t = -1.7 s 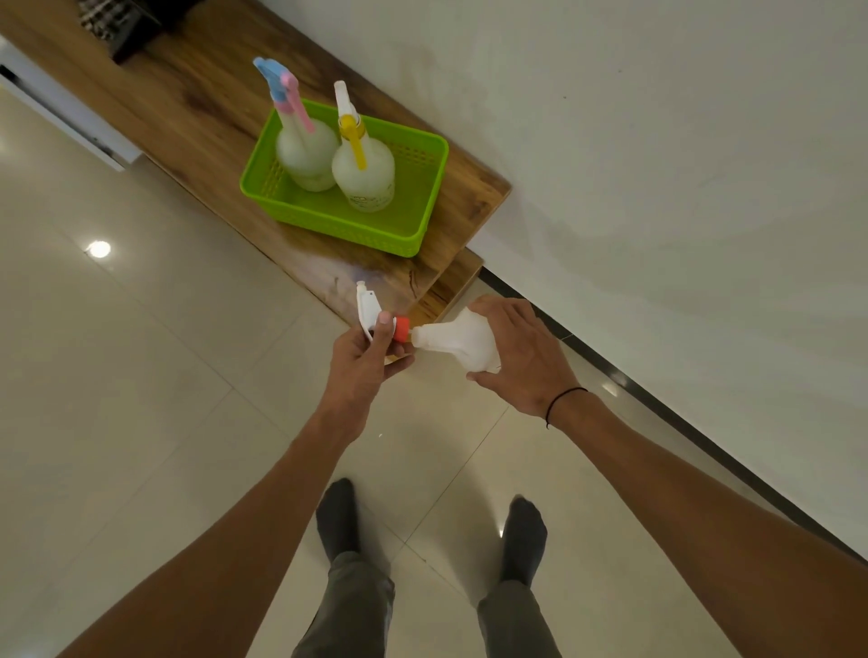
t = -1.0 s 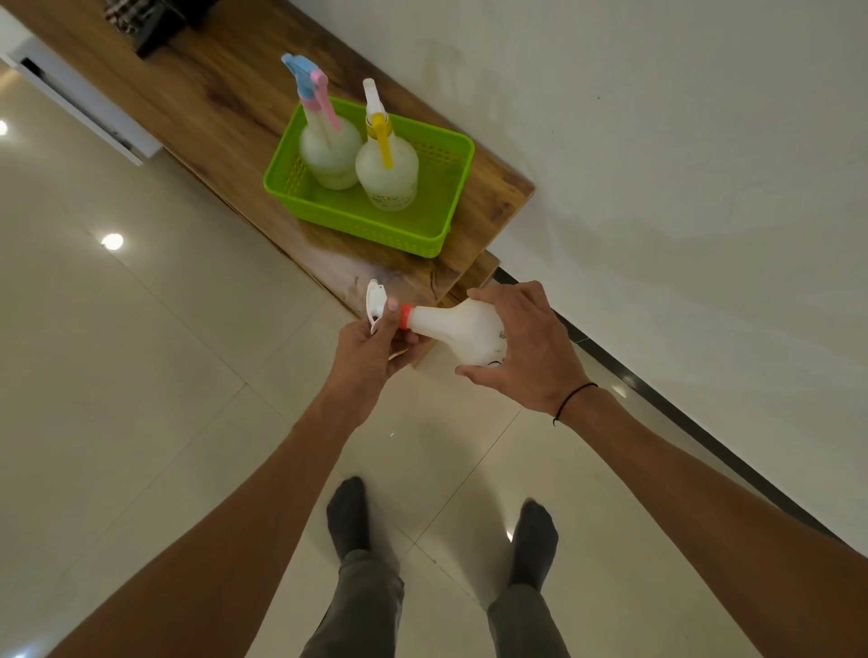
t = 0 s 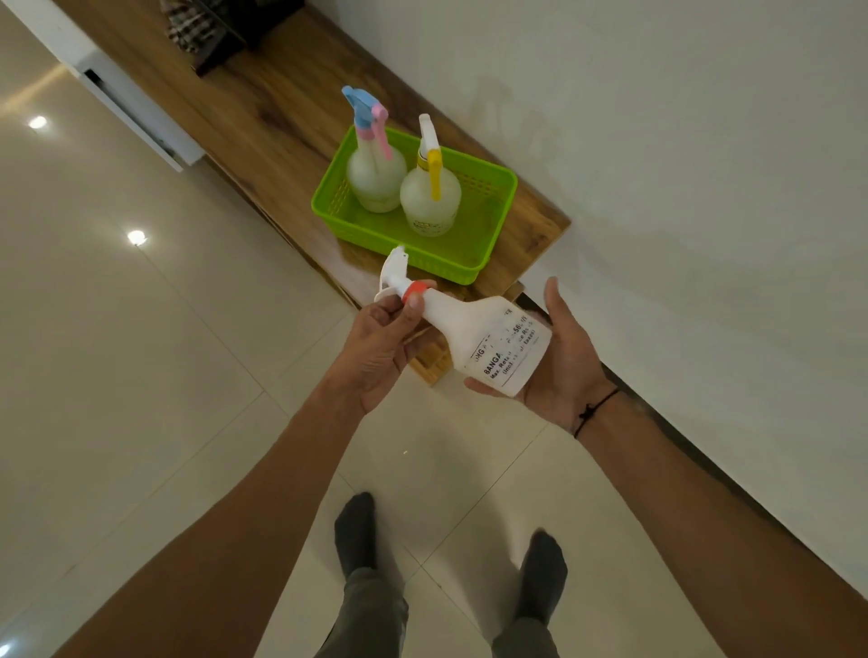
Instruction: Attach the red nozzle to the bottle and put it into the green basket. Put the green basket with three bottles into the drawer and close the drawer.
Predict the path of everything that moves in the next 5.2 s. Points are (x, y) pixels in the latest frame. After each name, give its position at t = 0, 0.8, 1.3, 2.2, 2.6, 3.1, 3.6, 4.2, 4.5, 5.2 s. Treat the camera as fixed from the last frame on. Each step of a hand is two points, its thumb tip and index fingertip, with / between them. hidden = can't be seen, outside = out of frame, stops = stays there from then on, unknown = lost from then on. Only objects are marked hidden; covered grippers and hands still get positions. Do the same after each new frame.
white spray nozzle with red collar: (400, 277) (344, 248) (316, 241) (395, 164) (439, 152) (453, 185) (460, 192) (429, 204) (341, 218) (122, 196)
white plastic bottle: (490, 341) (450, 301) (431, 293) (426, 230) (433, 214) (445, 226) (447, 229) (420, 238) (348, 246) (144, 213)
green plastic basket: (415, 209) (415, 209) (415, 209) (415, 209) (415, 209) (415, 209) (415, 209) (397, 206) (339, 207) (147, 186)
spray bottle with blue and pink nozzle: (376, 170) (376, 170) (376, 170) (376, 170) (376, 170) (376, 170) (376, 170) (362, 160) (303, 158) (108, 143)
spray bottle with yellow and white nozzle: (430, 194) (430, 194) (430, 194) (430, 194) (430, 194) (430, 194) (430, 194) (413, 185) (353, 187) (158, 167)
left hand: (418, 293)/(435, 286) (387, 259)/(401, 248) (369, 257)/(387, 244) (428, 210)/(425, 170) (438, 214)/(428, 190) (453, 234)/(447, 207) (439, 240)/(433, 218) (390, 225)/(368, 249) (319, 243)/(314, 245) (132, 231)/(135, 230)
right hand: (542, 285)/(474, 309) (498, 266)/(457, 316) (470, 251)/(425, 291) (412, 276)/(463, 202) (419, 254)/(472, 194) (447, 253)/(481, 222) (455, 265)/(475, 223) (449, 217)/(448, 235) (389, 247)/(410, 228) (209, 228)/(224, 216)

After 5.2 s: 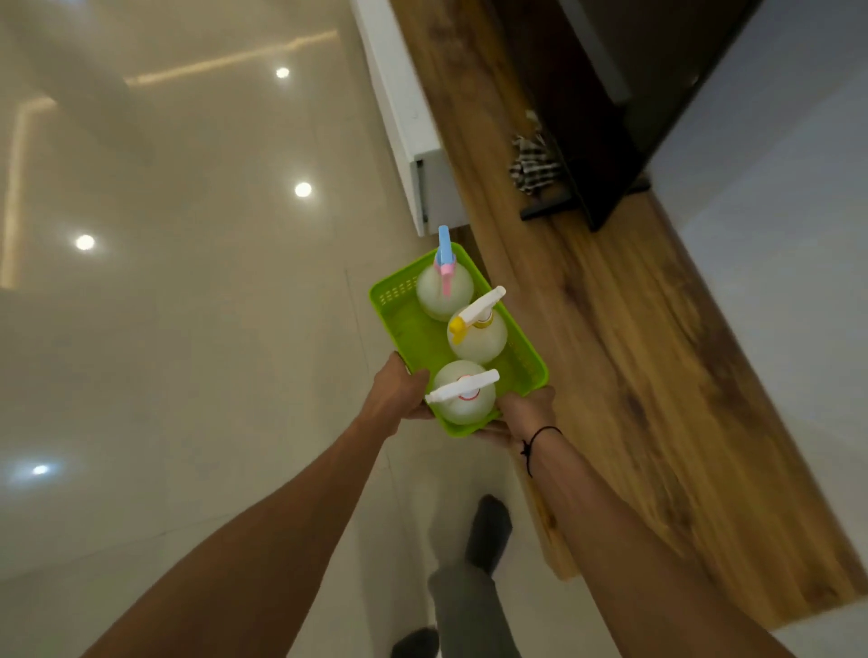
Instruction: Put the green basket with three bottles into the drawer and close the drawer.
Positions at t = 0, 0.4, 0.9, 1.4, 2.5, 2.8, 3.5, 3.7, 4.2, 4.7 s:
white spray nozzle with red collar: (464, 388) (396, 338) (356, 295) (384, 330) (373, 318) stops
white plastic bottle: (464, 397) (405, 344) (362, 299) (383, 327) (379, 320) stops
green plastic basket: (457, 341) (402, 292) (370, 254) (387, 292) stops
white drawer: (396, 142) (396, 142) (396, 142) (396, 142) (396, 142) (407, 143) (381, 118) (377, 120) (357, 128) (350, 127)
spray bottle with blue and pink nozzle: (445, 286) (391, 241) (374, 208) (390, 259) (379, 261) stops
spray bottle with yellow and white nozzle: (477, 331) (405, 266) (369, 229) (391, 280) (394, 295) stops
left hand: (425, 376)/(419, 363) (373, 314)/(376, 310) (330, 264)/(335, 263) (358, 307)/(356, 307) (352, 262)/(351, 266) (356, 196)/(358, 201) (354, 166)/(363, 172) (341, 168)/(345, 175) (298, 187)/(297, 192) (276, 191)/(282, 201)
right hand: (493, 409)/(501, 389) (449, 348)/(444, 344) (407, 265)/(410, 261) (406, 287)/(416, 284) (426, 245)/(424, 238) (418, 193)/(420, 179) (382, 178)/(375, 188) (362, 172)/(352, 188) (310, 167)/(300, 197) (291, 175)/(290, 202)

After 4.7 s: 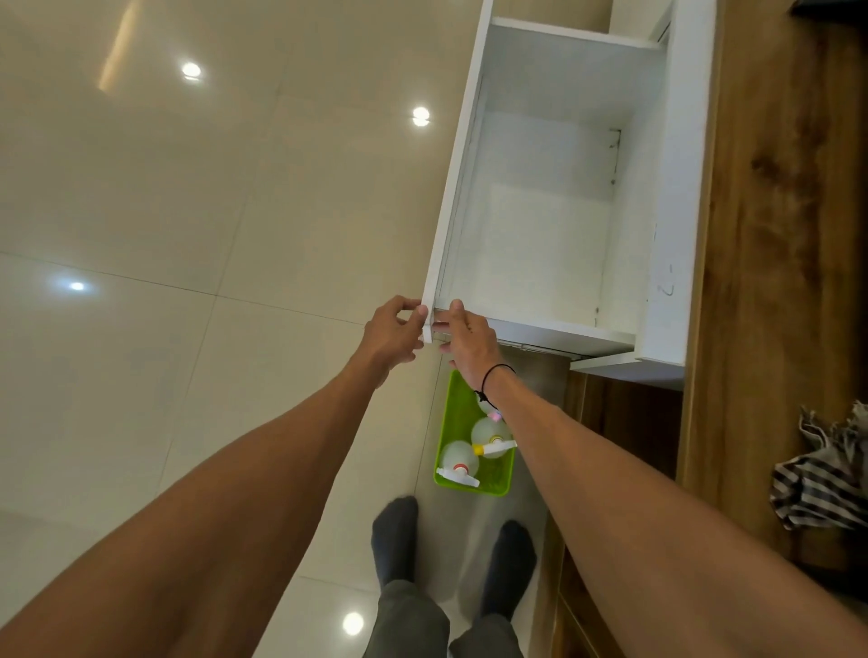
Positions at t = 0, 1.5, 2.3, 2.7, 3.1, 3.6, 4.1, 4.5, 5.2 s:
white spray nozzle with red collar: (458, 475) (463, 486) (467, 542) (534, 403) (560, 240) (523, 248) (507, 264) (506, 262) hidden
white plastic bottle: (460, 459) (466, 472) (488, 530) (569, 386) (595, 208) (542, 213) (524, 229) (535, 211) (535, 211)
green plastic basket: (476, 434) (488, 439) (530, 462) (592, 322) (609, 175) (558, 198) (534, 220) (542, 210) (542, 210)
white drawer: (542, 187) (529, 202) (529, 202) (529, 202) (529, 202) (529, 202) (529, 202) (529, 202) (540, 180)
spray bottle with blue and pink nozzle: (490, 408) (510, 400) (571, 387) (627, 245) (634, 120) (578, 168) (552, 193) (555, 187) (555, 187)
spray bottle with yellow and white nozzle: (491, 438) (502, 446) (549, 470) (611, 334) (620, 195) (567, 217) (544, 237) (550, 230) (550, 230)
left hand: (423, 304)/(423, 309) (458, 400)/(451, 408) (467, 372)/(456, 383) (507, 227)/(509, 261) (522, 114)/(530, 154) (505, 161)/(506, 189) (491, 187)/(493, 221) (509, 172)/(503, 198) (457, 111)/(450, 164)
right hand: (456, 298)/(433, 317) (528, 408)/(523, 414) (607, 419)/(584, 418) (671, 280)/(634, 295) (681, 138)/(645, 165) (614, 176)/(590, 202) (587, 199)/(568, 222) (591, 192)/(580, 219) (449, 250)/(441, 244)

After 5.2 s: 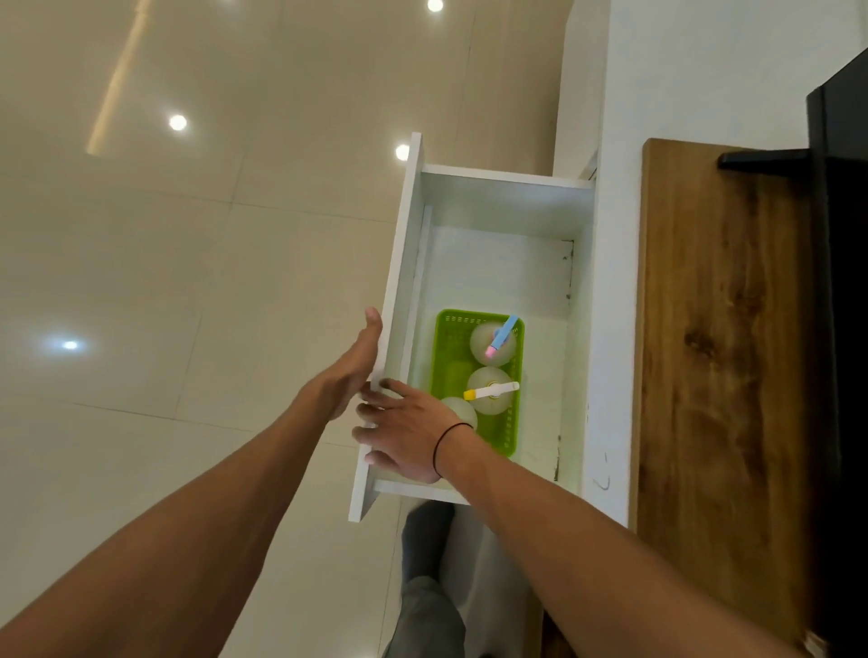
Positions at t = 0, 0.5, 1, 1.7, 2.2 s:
white drawer: (477, 332) (508, 334) (541, 340) (593, 350) (602, 389)
left hand: (369, 305)/(379, 330) (435, 322)/(429, 336) (516, 349)/(502, 358) (602, 387)/(584, 397) (628, 458)/(608, 455)
right hand: (367, 454)/(365, 434) (418, 464)/(423, 442) (484, 475)/(488, 452) (543, 490)/(555, 466) (559, 550)/(564, 503)

